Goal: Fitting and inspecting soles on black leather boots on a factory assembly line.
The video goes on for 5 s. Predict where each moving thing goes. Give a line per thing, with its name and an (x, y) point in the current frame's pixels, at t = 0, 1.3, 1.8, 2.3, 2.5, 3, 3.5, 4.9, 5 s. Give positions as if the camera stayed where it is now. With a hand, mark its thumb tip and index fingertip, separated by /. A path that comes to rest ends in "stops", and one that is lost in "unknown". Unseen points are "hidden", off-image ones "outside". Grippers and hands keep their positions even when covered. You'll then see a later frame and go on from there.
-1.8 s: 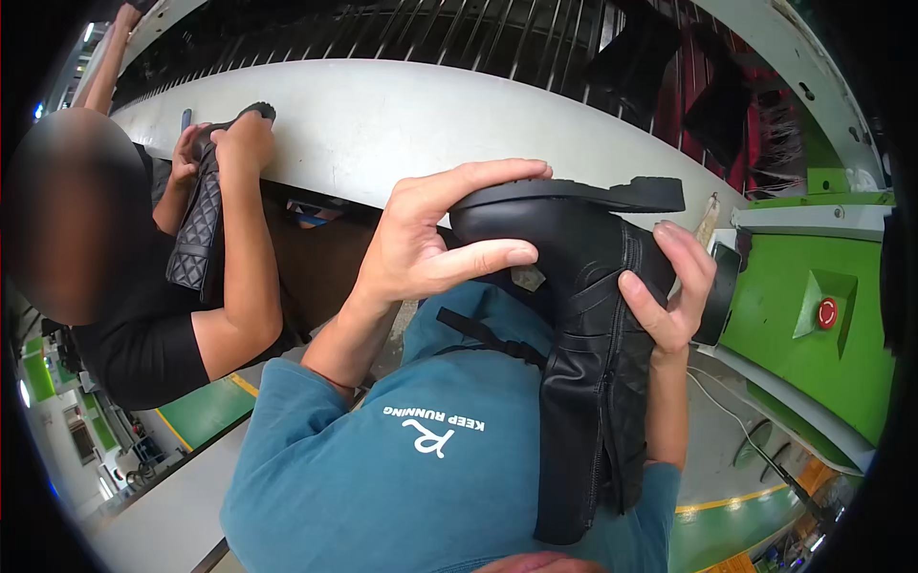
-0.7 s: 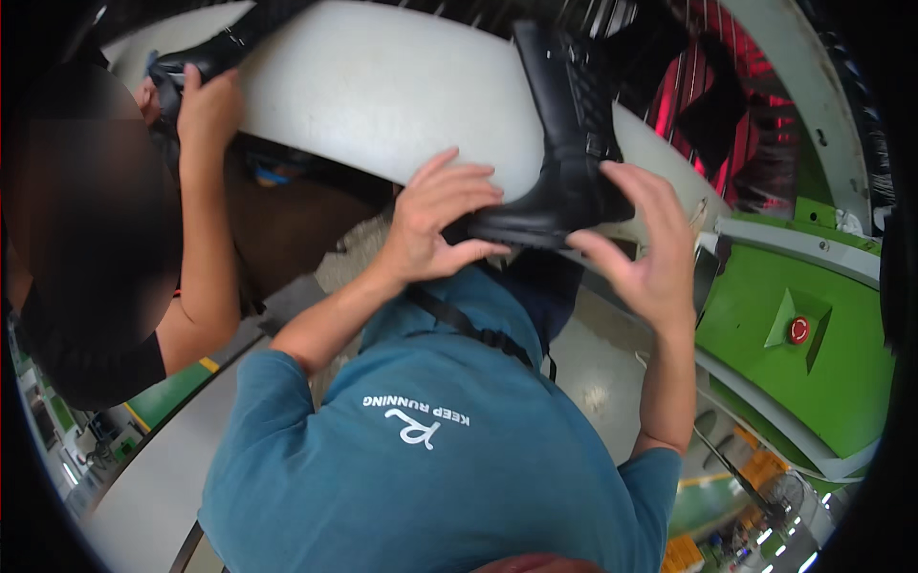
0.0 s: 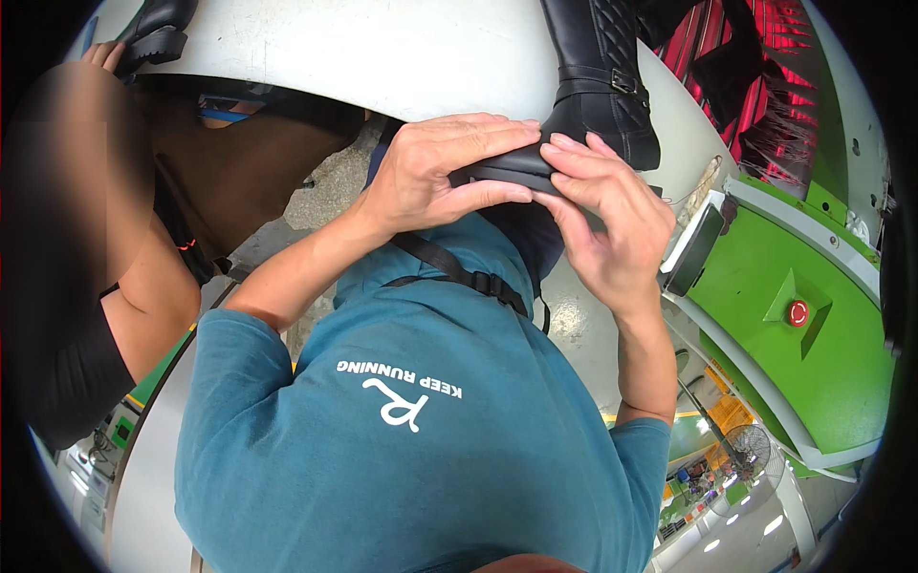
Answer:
black quilted boot with sole: (591, 100) (590, 87) outside (429, 42) (533, 61) (570, 94) (597, 111) (534, 88) (531, 81)
left hand: (516, 199)/(535, 132) (549, 203)/(548, 178) (702, 315)/(793, 314) (618, 167)/(654, 76) (620, 174)/(674, 91) (599, 206)/(624, 93) (611, 218)/(642, 117) (523, 176)/(531, 99) (521, 173)/(532, 96)
right hand: (547, 191)/(566, 183) (613, 119)/(613, 95) (680, 218)/(726, 135) (736, 204)/(703, 109) (750, 206)/(699, 114) (733, 189)/(692, 135) (732, 208)/(706, 157) (585, 169)/(614, 145) (579, 175)/(613, 104)

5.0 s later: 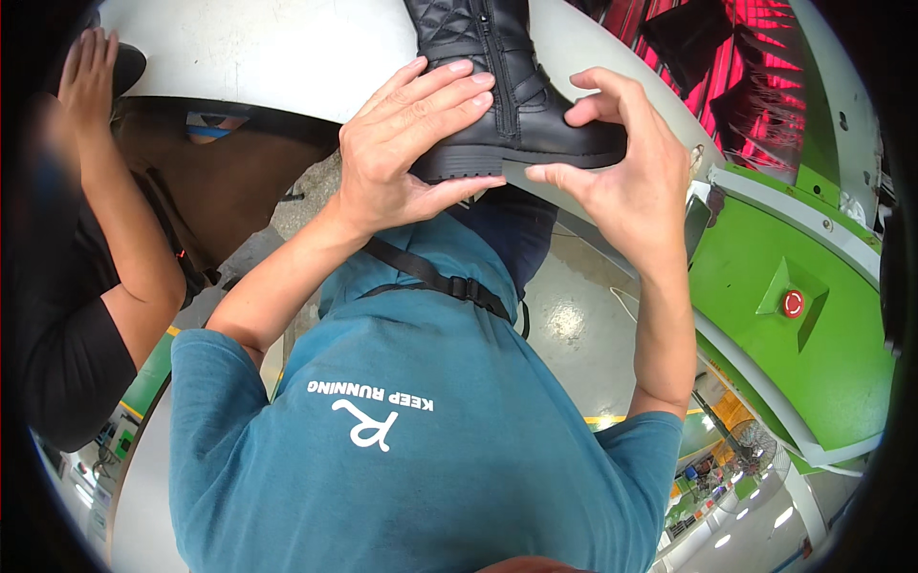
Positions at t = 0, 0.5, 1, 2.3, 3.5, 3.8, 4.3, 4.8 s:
black quilted boot with sole: (491, 79) (480, 56) (483, 55) (537, 38) (547, 46) (669, 135) (585, 88) (574, 83)
knife with tape-wrapped handle: (694, 158) (694, 158) (694, 158) (644, 113) (651, 118) (673, 131) (673, 151) (673, 151)
left hand: (487, 173)/(489, 94) (567, 201)/(587, 111) (573, 192)/(590, 114) (557, 220)/(572, 137) (561, 206)/(578, 146) (592, 155)/(609, 19) (444, 157)/(464, 80) unknown
right hand: (547, 172)/(576, 96) (585, 181)/(591, 157) (588, 183)/(596, 161) (717, 67)/(658, 37) (644, 125)/(669, 115) (678, 150)/(692, 136) (512, 190)/(535, 169) (516, 185)/(536, 161)

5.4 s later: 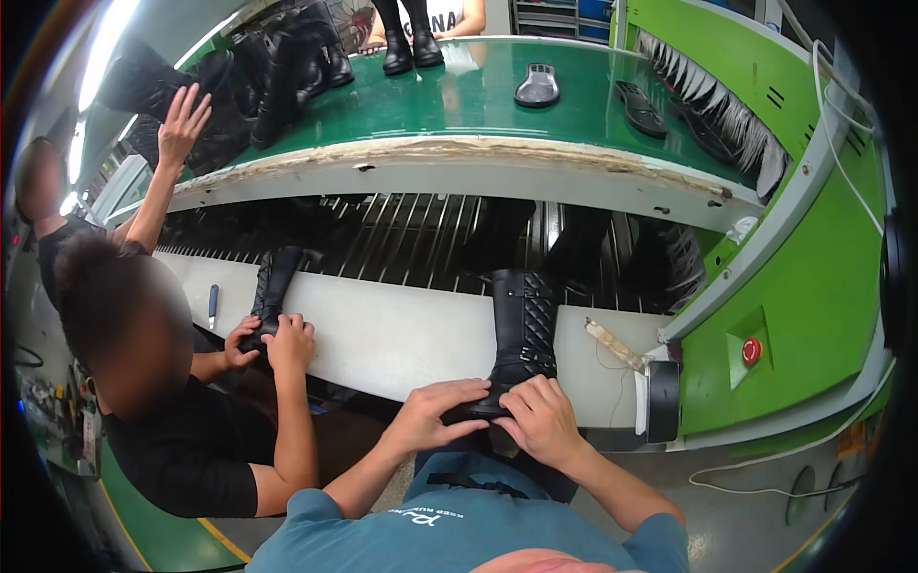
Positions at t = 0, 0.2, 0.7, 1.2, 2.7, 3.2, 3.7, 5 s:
black quilted boot with sole: (522, 344) (522, 341) (524, 339) (521, 345) (525, 379) (526, 343) (526, 357) (526, 360)
knife with tape-wrapped handle: (614, 345) (614, 345) (614, 345) (614, 345) (614, 345) (614, 345) (614, 345) (589, 334)
left hand: (481, 424)/(484, 393) (490, 421)/(492, 392) (491, 422)/(495, 391) (489, 420)/(493, 387) (502, 410)/(494, 386) (505, 415)/(493, 394) (508, 417)/(501, 377) (508, 419)/(507, 382)
right hand: (498, 425)/(500, 404) (501, 425)/(503, 405) (505, 421)/(507, 407) (505, 421)/(506, 403) (334, 187)/(364, 96) (518, 421)/(516, 360) (525, 428)/(541, 386) (611, 309)/(579, 332)

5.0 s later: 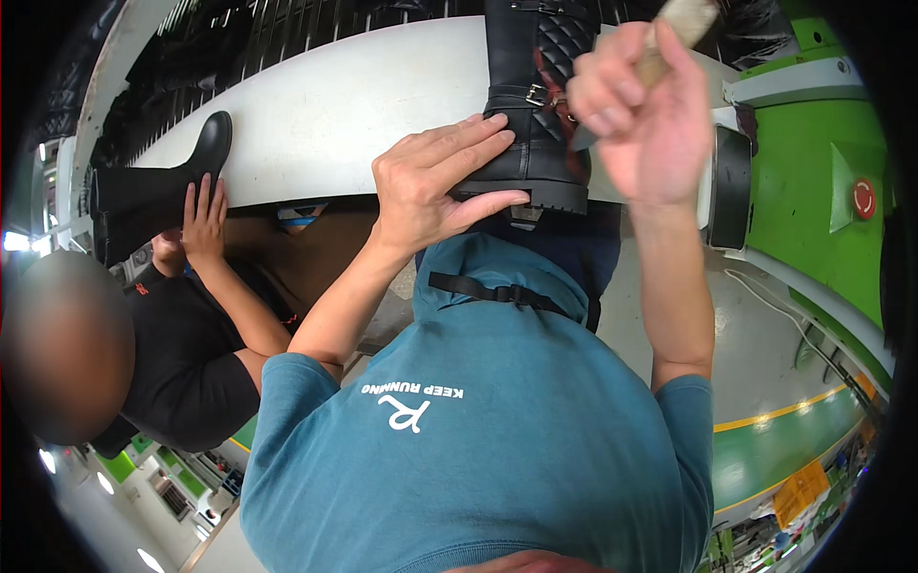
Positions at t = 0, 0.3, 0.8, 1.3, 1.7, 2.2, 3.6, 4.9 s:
black quilted boot with sole: (534, 100) (523, 93) (532, 100) (542, 83) outside hidden hidden hidden
knife with tape-wrapped handle: (645, 64) (560, 76) (617, 78) (635, 100) (644, 112) stops
smooth black boot with buckles: outside outside outside outside outside outside outside (464, 302)
left hand: (516, 195)/(507, 138) (520, 196)/(503, 139) (508, 187)/(501, 136) (517, 217)/(500, 177) (501, 249)/(367, 160) unknown
right hand: (686, 32)/(629, 59) (580, 39)/(521, 96) (605, 46)/(586, 100) (585, 120)/(614, 68) (542, 56)/(518, 16) (432, 140)/(426, 78) outside (492, 179)/(507, 147)

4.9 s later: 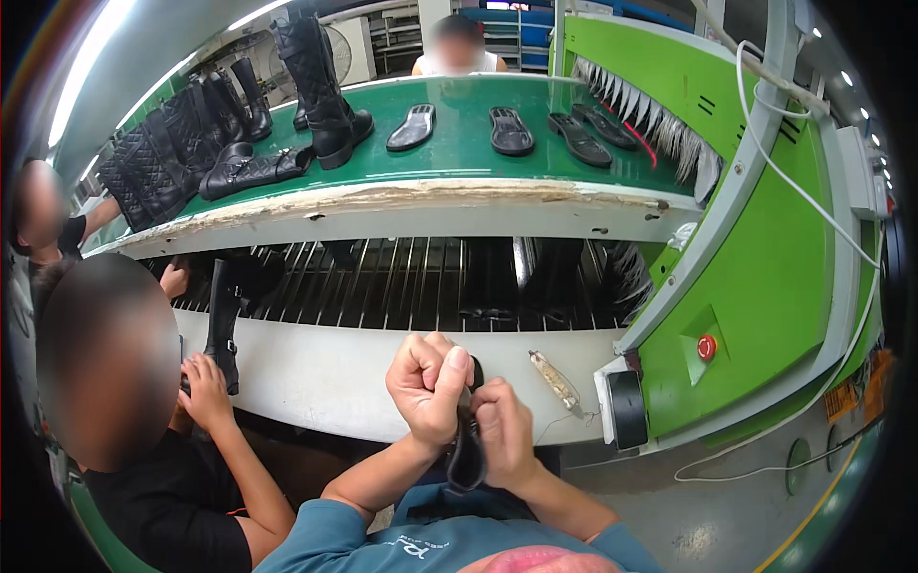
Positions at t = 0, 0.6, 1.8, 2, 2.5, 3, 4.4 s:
smooth black boot with buckles: (466, 437) (476, 474) (527, 437) (534, 429) (544, 421) (559, 421) (534, 450)
black rubber sole: (412, 127) (412, 127) (412, 127) (412, 127) (412, 127) (404, 127) (460, 364)
left hand: (461, 348)/(437, 373) (503, 406)/(486, 428) (181, 142)/(179, 134) (251, 121)/(237, 100) (242, 90)/(225, 92) (386, 129)/(375, 105) (533, 378)/(519, 333)
right hand: (471, 409)/(475, 401) (497, 444)/(491, 448) (514, 370)/(501, 364) (520, 363)/(511, 358) (525, 356)/(510, 357) (534, 362)/(512, 363) (541, 402)/(521, 384)

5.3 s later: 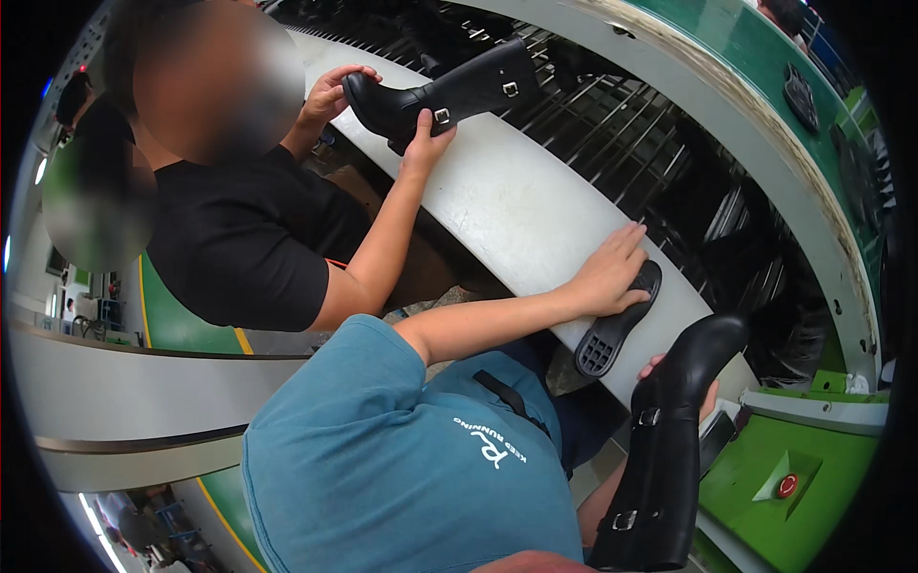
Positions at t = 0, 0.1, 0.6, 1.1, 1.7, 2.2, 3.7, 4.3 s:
smooth black boot with buckles: (666, 437) (658, 432) (640, 428) (604, 425) (604, 428) (603, 428) (587, 444) (594, 455)
black rubber sole: (617, 321) (619, 323) (631, 336) (677, 294) (679, 301) (679, 301) (666, 323) (639, 346)
left hand: (644, 293)/(646, 254) (653, 285)/(653, 256) (699, 289)/(710, 279) (673, 333)/(696, 291) (672, 334)/(691, 291) (673, 332)/(690, 288) (658, 360)/(677, 311) (591, 379)/(630, 320)
right hand: (715, 376)/(677, 347) (708, 374)/(669, 346) (692, 396)/(654, 352) (658, 390)/(628, 348) (658, 390)/(626, 341) (656, 387)/(621, 341) (603, 412)/(621, 392) (628, 411)/(655, 390)

